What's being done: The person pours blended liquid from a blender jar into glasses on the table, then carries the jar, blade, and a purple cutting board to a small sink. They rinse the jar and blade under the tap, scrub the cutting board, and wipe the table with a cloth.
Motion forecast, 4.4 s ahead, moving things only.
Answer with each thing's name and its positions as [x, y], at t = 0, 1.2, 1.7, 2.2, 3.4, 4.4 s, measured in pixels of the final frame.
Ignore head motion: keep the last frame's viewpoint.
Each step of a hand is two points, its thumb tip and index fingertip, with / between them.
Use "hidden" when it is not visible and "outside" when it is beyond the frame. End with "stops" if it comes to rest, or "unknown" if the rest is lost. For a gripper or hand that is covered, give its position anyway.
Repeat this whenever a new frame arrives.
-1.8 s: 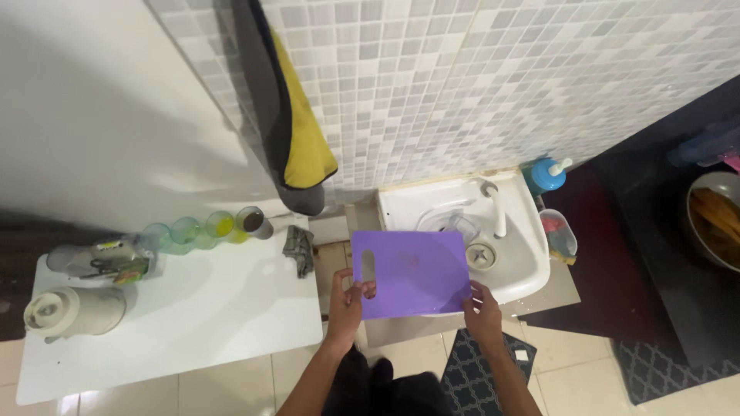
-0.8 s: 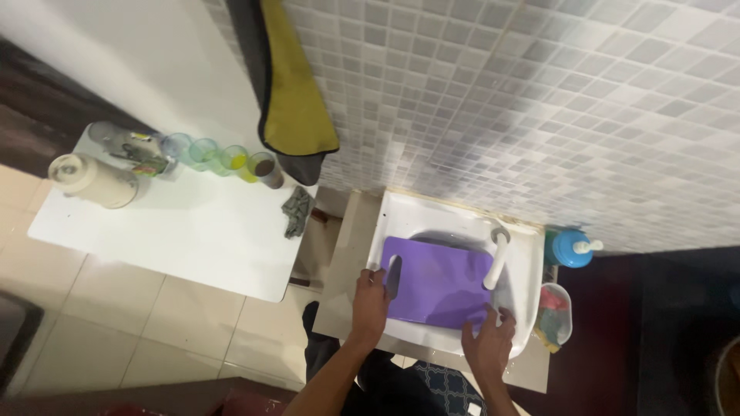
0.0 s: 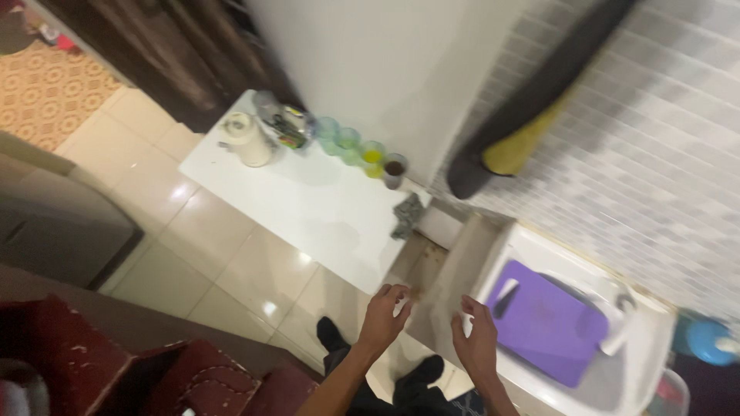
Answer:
clear blue plastic glass: [327, 132] [327, 132] [327, 132] [327, 132] [316, 139] [305, 145]
plastic glass of green drink: [349, 143] [349, 143] [349, 143] [349, 143] [338, 145] [324, 150]
left hand: [410, 304]/[408, 292] [212, 201]/[207, 191] [199, 148]/[181, 127] [209, 131]/[189, 96] [298, 127]/[298, 99] [285, 135]/[298, 106]
right hand: [456, 314]/[465, 297] [241, 199]/[248, 187] [228, 155]/[237, 142] [250, 153]/[264, 146] [312, 134]/[336, 128] [304, 150]/[325, 137]

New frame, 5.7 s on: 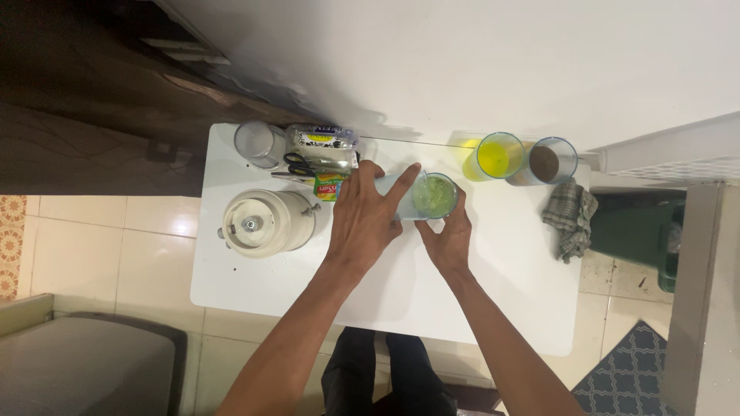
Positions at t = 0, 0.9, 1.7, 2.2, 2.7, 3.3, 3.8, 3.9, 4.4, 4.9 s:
clear blue plastic glass: [395, 196] [397, 186] [396, 184] [395, 196] [520, 346] outside outside outside outside outside
plastic glass of green drink: [434, 196] [437, 197] [439, 174] [457, 163] stops
left hand: [392, 226]/[416, 165] [394, 203]/[437, 167] [403, 211]/[382, 155] [410, 223]/[379, 174] [533, 395]/[493, 305] outside outside outside outside outside
right hand: [417, 216]/[442, 184] [415, 215]/[442, 182] [421, 197]/[449, 165] [417, 230]/[449, 190] [485, 377]/[535, 319] outside outside outside outside outside

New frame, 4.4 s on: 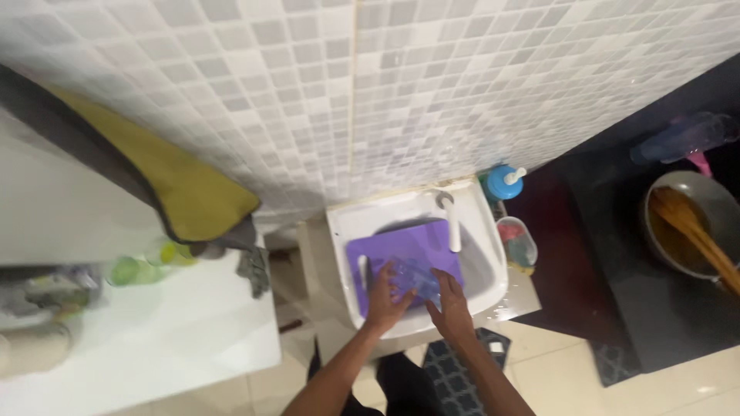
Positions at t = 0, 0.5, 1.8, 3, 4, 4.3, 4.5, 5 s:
clear blue plastic glass: [414, 281] [446, 272] [446, 269] hidden hidden hidden hidden hidden
grey checked cloth: [252, 270] [252, 270] [252, 270] [249, 252] [138, 285] [146, 269] [138, 286] [180, 326]
left hand: [417, 294]/[393, 265] [445, 286]/[428, 258] [388, 303]/[376, 288] [87, 391]/[70, 386] [86, 381]/[69, 355] [54, 351]/[43, 336] [72, 308]/[39, 289] [95, 294]/[72, 275]
right hand: [429, 304]/[434, 269] [458, 288]/[452, 257] [413, 293]/[402, 271] [205, 284]/[203, 260] [86, 324]/[71, 298] [93, 306]/[79, 282] [79, 328]/[83, 299] [129, 340]/[118, 328]

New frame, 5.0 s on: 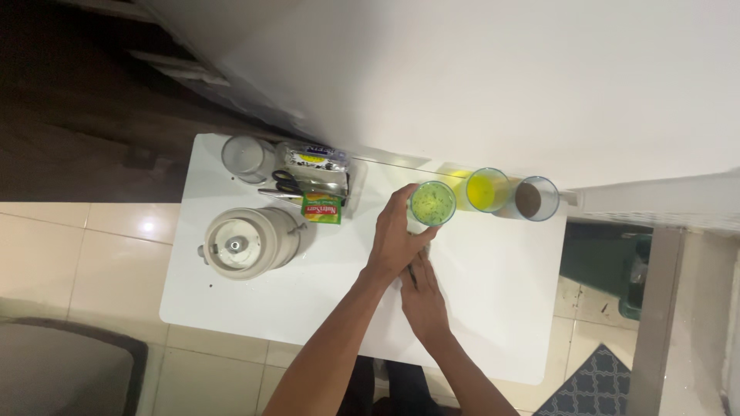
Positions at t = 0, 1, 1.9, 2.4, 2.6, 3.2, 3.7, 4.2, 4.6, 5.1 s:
plastic glass of green drink: [431, 205] [430, 191] [442, 178] stops
grey checked cloth: [412, 269] [530, 248] [374, 193] [353, 240] [351, 250] [348, 244] stops
cream-white blender base: [250, 242] [250, 242] [250, 242] [250, 242] [251, 244] [253, 241] [248, 240] [251, 245] [245, 253] [242, 260]
left hand: [436, 226]/[415, 184] [442, 221]/[408, 174] [360, 280]/[346, 244] [298, 270]/[242, 260] [261, 272]/[176, 239] [251, 277]/[185, 223] [245, 277]/[178, 223] [247, 274]/[185, 248] [243, 276]/[179, 263] [244, 277]/[182, 275]
right hand: [412, 286]/[402, 263] [513, 270]/[536, 240] [376, 220]/[372, 180] [357, 269]/[351, 234] [351, 277]/[350, 241] [347, 273]/[346, 240] stops

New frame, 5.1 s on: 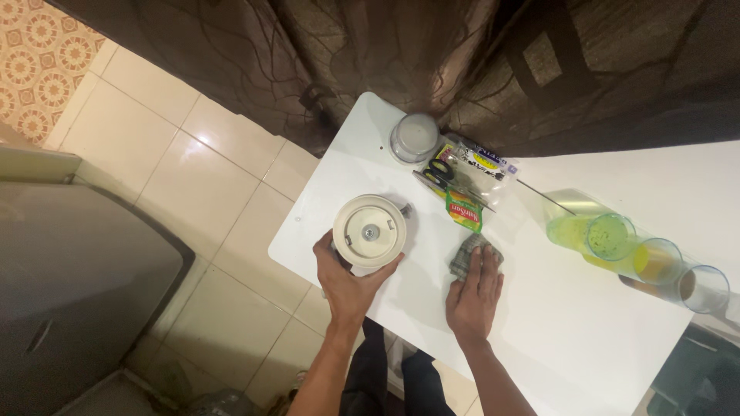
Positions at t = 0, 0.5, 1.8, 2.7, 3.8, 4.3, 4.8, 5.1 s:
grey checked cloth: [475, 258] [475, 255] [473, 253] [410, 239] [344, 126] [316, 252] [395, 206] [435, 254]
cream-white blender base: [370, 232] [363, 243] [324, 307] [341, 235] [259, 242] [268, 236] [321, 206] [365, 209]
left hand: [399, 256]/[338, 229] [393, 268]/[330, 238] [343, 337]/[285, 297] [344, 275]/[280, 227] [252, 270]/[178, 234] [271, 262]/[203, 223] [323, 245]/[268, 189] [362, 252]/[327, 182]
right hand: [461, 282]/[478, 249] [461, 280]/[478, 247] [460, 276]/[475, 243] [401, 264]/[408, 231] [345, 148]/[340, 116] [308, 285]/[302, 263] [385, 224]/[390, 197] [422, 268]/[432, 240]

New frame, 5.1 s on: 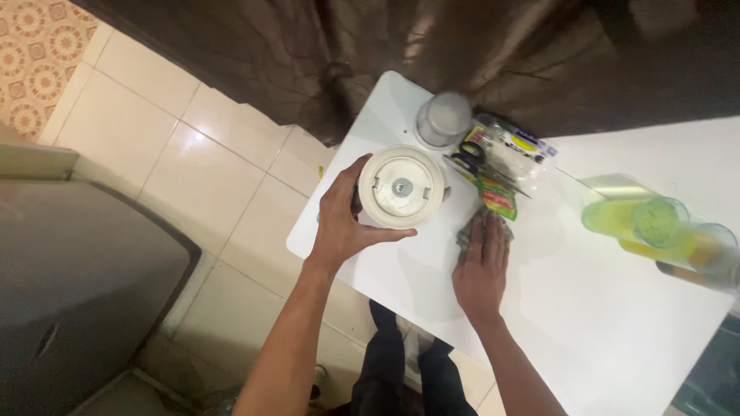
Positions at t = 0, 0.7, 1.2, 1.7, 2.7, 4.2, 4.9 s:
grey checked cloth: [483, 232] [570, 283] [595, 304] [560, 267] [663, 304] [297, 212] [349, 166]
cream-white blender base: [401, 187] [470, 247] [529, 248] [531, 242] [529, 222] [539, 232] [539, 232]
left hand: [414, 232]/[370, 155] [476, 296]/[463, 208] [537, 297]/[529, 211] [544, 296]/[534, 207] [545, 274]/[537, 189] [284, 231]/[265, 204] [336, 212]/[311, 185]
right hand: [469, 248]/[480, 217] [548, 297]/[570, 271] [569, 321]/[593, 295] [535, 287]/[542, 266] [643, 318]/[681, 293] [294, 238]/[285, 204] [341, 206]/[346, 159]

